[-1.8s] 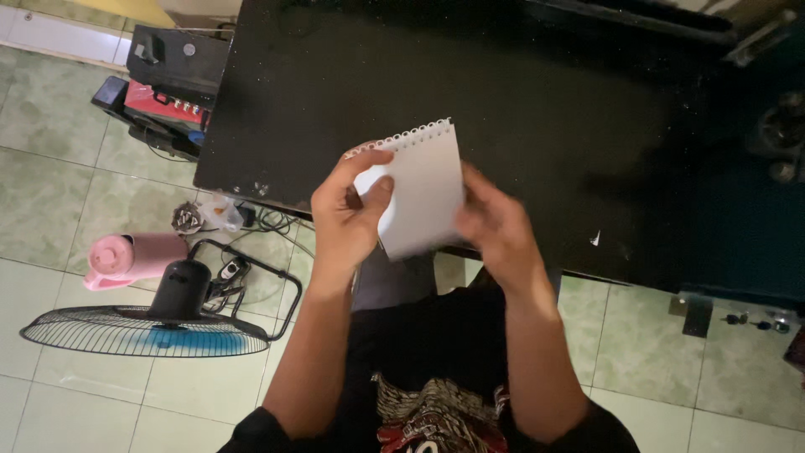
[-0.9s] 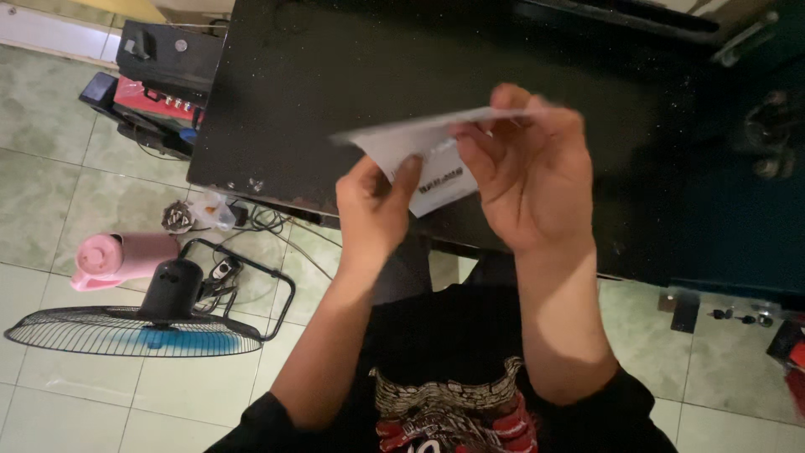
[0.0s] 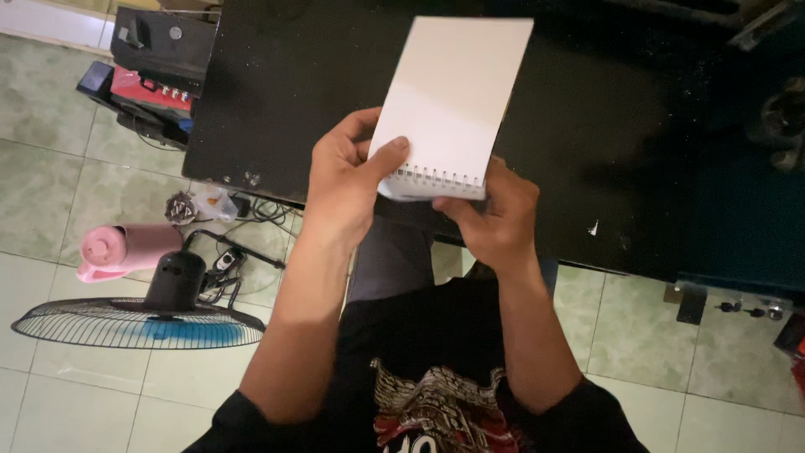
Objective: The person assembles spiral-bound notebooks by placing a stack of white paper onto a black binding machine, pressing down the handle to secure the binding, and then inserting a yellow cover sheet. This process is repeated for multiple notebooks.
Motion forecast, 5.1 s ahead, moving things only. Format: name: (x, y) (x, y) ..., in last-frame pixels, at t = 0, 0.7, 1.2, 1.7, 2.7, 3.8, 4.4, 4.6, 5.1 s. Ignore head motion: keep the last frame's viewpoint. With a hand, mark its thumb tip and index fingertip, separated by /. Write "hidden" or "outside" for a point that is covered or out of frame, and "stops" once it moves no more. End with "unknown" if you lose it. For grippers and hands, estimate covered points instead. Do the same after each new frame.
spiral notebook with yellow cover: (443, 136) (465, 141) (457, 156) (491, 140) (460, 177) (468, 235) (451, 271) (453, 275) (452, 242)
left hand: (409, 153)/(400, 122) (464, 203)/(434, 116) (479, 210)/(429, 97) (477, 195)/(475, 145) (457, 200)/(444, 157) (461, 228)/(456, 202) (451, 263)/(447, 246) (456, 265)/(441, 258) (444, 240)/(438, 225)
right hand: (440, 202)/(456, 176) (495, 146)/(486, 159) (492, 156)/(498, 148) (562, 138)/(550, 106) (464, 197)/(489, 164) (499, 238)/(487, 208) (479, 261)/(457, 247) (473, 260)/(463, 263) (504, 259)/(524, 237)

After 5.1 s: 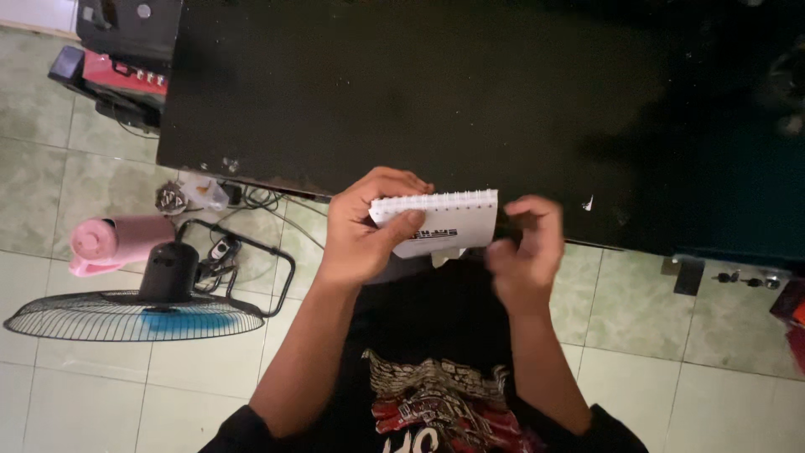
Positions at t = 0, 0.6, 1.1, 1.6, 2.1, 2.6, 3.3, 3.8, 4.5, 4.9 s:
spiral notebook with yellow cover: (438, 224) (438, 238) (394, 186) (438, 187) (442, 197) (459, 156) (480, 129) (446, 218) (439, 147) (435, 138)
left hand: (429, 222)/(422, 207) (371, 235)/(382, 127) (457, 272)/(385, 170) (468, 277)/(406, 155) (479, 282)/(416, 175) (436, 232)/(382, 126) (466, 215)/(396, 137) (307, 165)/(403, 69) (433, 144)/(428, 117) (431, 141)/(420, 128)
right hand: (494, 239)/(514, 216) (476, 250)/(487, 245) (473, 320)/(461, 237) (426, 188)/(416, 168) (459, 160)/(482, 149) outside/(668, 97) (480, 185)/(494, 151) (499, 186)/(478, 202) (459, 148)/(474, 112) (458, 143)/(465, 130)

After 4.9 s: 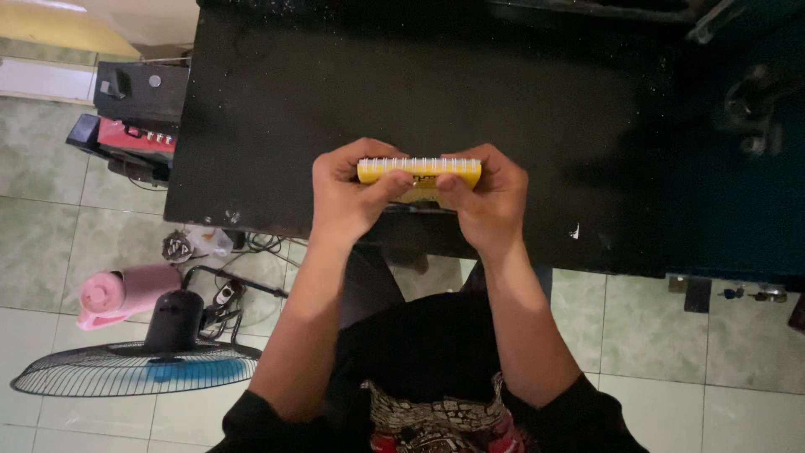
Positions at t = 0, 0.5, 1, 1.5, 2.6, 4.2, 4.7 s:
spiral notebook with yellow cover: (419, 181) (421, 178) (426, 177) (350, 183) (310, 164) hidden hidden
left hand: (415, 184)/(405, 173) (415, 180)/(405, 174) (430, 181)/(428, 165) (329, 161)/(304, 107) (366, 188)/(295, 140) unknown
right hand: (441, 184)/(447, 171) (435, 185)/(452, 170) (436, 177)/(447, 160) (390, 214)/(405, 192) (386, 256)/(413, 194) outside outside

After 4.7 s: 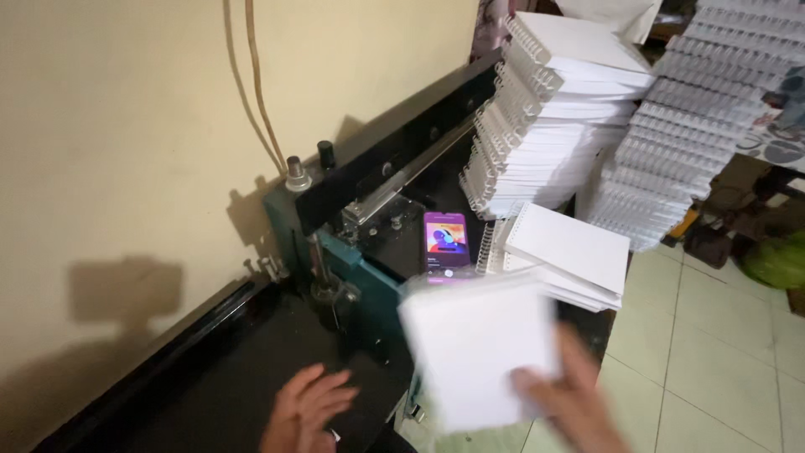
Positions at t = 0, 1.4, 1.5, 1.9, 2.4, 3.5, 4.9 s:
spiral notebook with yellow cover: (482, 350) outside outside outside outside (181, 448) (159, 436)
left hand: (323, 435)/(322, 375) (179, 441)/(189, 418) (171, 449)/(186, 427) (186, 449)/(195, 437) outside outside outside
right hand: (527, 380)/(529, 344) outside/(259, 452) outside/(249, 452) outside outside outside/(215, 450) outside/(194, 437)

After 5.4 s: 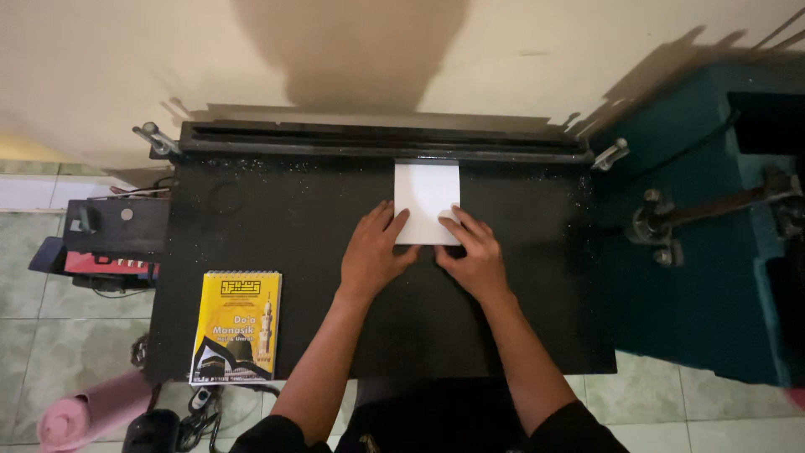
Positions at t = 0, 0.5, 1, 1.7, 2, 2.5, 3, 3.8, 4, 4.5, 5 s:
spiral notebook with yellow cover: (426, 203) (431, 217) (505, 309) (528, 374) (539, 379) (567, 433) (574, 451) outside (514, 418) (466, 347) (453, 334)
left hand: (418, 253)/(409, 217) (428, 272)/(412, 225) (475, 404)/(494, 403) outside outside/(497, 441) outside outside outside/(544, 389) (498, 397)/(496, 341) (446, 340)/(442, 315) (443, 328)/(429, 276)
right hand: (439, 250)/(441, 224) (444, 268)/(465, 222) (463, 386)/(519, 282) (534, 443)/(537, 318) outside/(560, 332) outside/(618, 386) outside/(618, 380) outside/(542, 395) (563, 425)/(520, 382) (489, 354)/(525, 299) (465, 328)/(490, 287)

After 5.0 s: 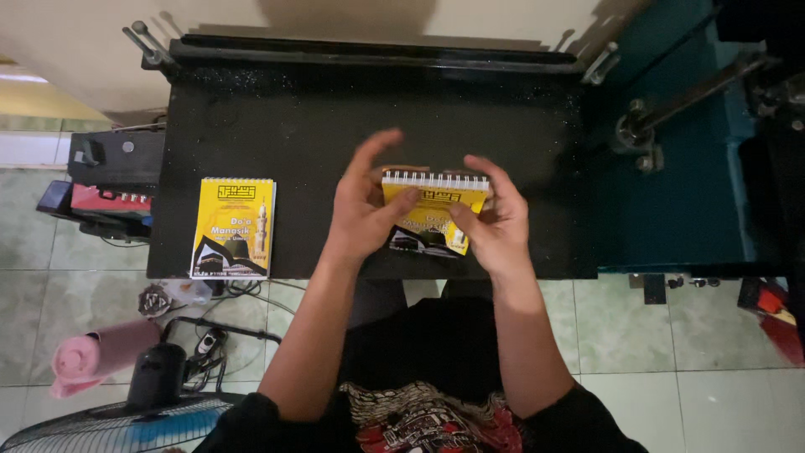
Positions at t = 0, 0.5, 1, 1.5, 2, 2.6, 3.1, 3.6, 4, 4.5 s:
spiral notebook with yellow cover: (433, 214) (432, 211) (413, 204) (390, 183) (224, 229) (212, 231) (211, 163) hidden hidden hidden
left hand: (422, 204)/(408, 153) (426, 207)/(416, 167) (408, 194)/(399, 182) (423, 218)/(376, 179) (274, 233)/(206, 208) (268, 237)/(195, 205) (260, 171)/(197, 150) unknown
right hand: (445, 215)/(468, 171) (445, 211)/(461, 168) (432, 216)/(439, 190) (387, 234)/(396, 201) (394, 246)/(399, 225) (386, 254)/(389, 241) (401, 253)/(404, 247) (483, 271)/(488, 254) outside outside

